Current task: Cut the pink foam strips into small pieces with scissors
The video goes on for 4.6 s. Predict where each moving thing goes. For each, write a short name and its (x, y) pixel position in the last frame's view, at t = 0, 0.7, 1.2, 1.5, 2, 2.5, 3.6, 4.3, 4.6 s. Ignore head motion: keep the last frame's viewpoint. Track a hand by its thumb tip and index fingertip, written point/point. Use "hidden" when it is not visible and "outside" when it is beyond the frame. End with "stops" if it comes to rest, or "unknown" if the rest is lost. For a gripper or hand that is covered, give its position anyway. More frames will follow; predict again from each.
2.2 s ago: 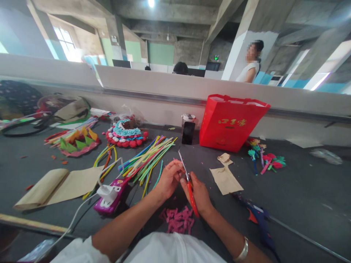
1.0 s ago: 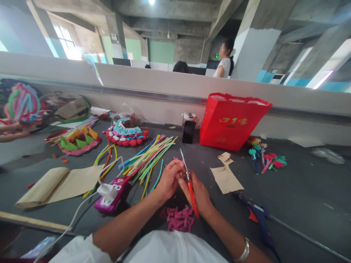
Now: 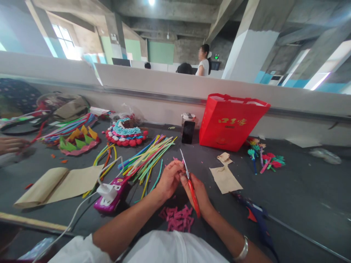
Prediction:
red-handled scissors: (190, 182) (189, 181) (190, 181) (190, 181) (190, 181) (191, 181) (201, 176) (190, 180) (190, 180)
left hand: (184, 166)/(183, 167) (182, 163)/(181, 165) (183, 165)/(182, 167) (183, 165)/(182, 167) (183, 165)/(182, 166) (183, 166)/(182, 167) (189, 176)/(189, 178) (181, 164)/(180, 165) (183, 166)/(183, 167)
right hand: (183, 177)/(182, 177) (182, 178)/(184, 175) (183, 177)/(186, 178) (183, 177)/(186, 180) (183, 176)/(185, 178) (184, 176)/(184, 179) (192, 172)/(190, 176) (185, 178)/(186, 167) (186, 178)/(187, 170)

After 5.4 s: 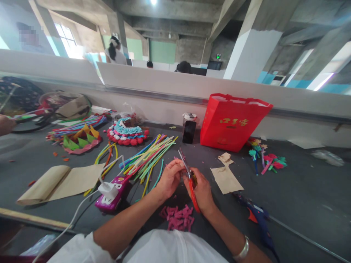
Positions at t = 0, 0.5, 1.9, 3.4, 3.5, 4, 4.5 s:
red-handled scissors: (191, 180) (191, 180) (191, 180) (190, 180) (191, 180) (191, 180) (204, 173)
left hand: (184, 165)/(183, 167) (185, 165)/(184, 167) (184, 165)/(184, 166) (184, 165)/(184, 166) (184, 165)/(184, 166) (183, 165)/(183, 166) (192, 173)/(189, 174)
right hand: (186, 177)/(187, 171) (186, 178)/(186, 173) (186, 177)/(186, 173) (184, 178)/(183, 174) (184, 178)/(183, 174) (183, 177)/(182, 175) (193, 172)/(196, 165)

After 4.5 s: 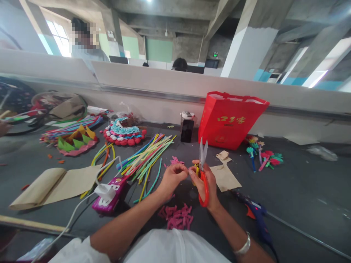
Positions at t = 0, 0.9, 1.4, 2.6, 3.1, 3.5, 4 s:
red-handled scissors: (202, 172) (204, 165) (198, 169) (190, 181) (190, 180) (190, 180) (192, 179)
small pink foam strip: (189, 171) (190, 170) (187, 174) (180, 166) stops
left hand: (190, 172)/(187, 174) (188, 172)/(189, 174) (185, 175)/(185, 176) (181, 164)/(181, 163) stops
right hand: (191, 171)/(194, 164) (195, 165)/(195, 159) (190, 170)/(190, 164) (187, 178)/(187, 170) (188, 179)/(187, 170) (188, 179)/(186, 171) (187, 176)/(189, 169)

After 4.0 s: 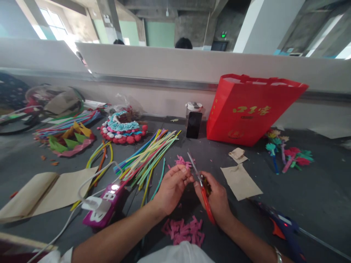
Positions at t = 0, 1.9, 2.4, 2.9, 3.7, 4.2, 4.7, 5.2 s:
small pink foam strip: (189, 172) (196, 184) (187, 172) (185, 171) (187, 174) (184, 172) stops
left hand: (187, 170)/(188, 172) (195, 191)/(197, 190) (185, 172)/(185, 172) stops

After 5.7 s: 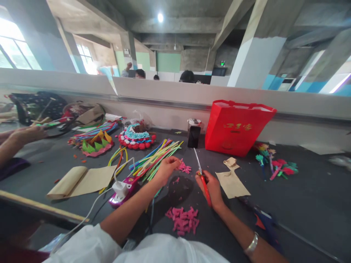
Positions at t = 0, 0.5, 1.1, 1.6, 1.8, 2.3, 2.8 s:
left hand: (182, 162)/(181, 165) (180, 168)/(183, 167) (183, 207)/(183, 207) (183, 195)/(183, 197) (183, 202)/(181, 202) (183, 190)/(181, 193) (181, 201)/(180, 201)

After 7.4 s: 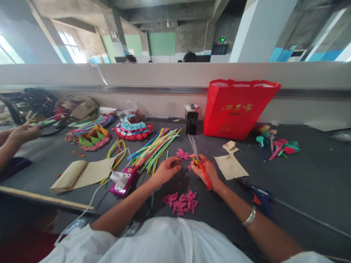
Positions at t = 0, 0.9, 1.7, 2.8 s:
red-handled scissors: (199, 163) (204, 160) (204, 159) (193, 170)
small pink foam strip: hidden hidden (189, 192) (185, 175)
left hand: (181, 167)/(182, 162) (184, 156)/(182, 159) (185, 194)/(186, 196) (185, 176)/(185, 176)
right hand: (192, 165)/(190, 158) (196, 162)/(195, 155) (196, 162)/(195, 156) (187, 172)/(186, 162)

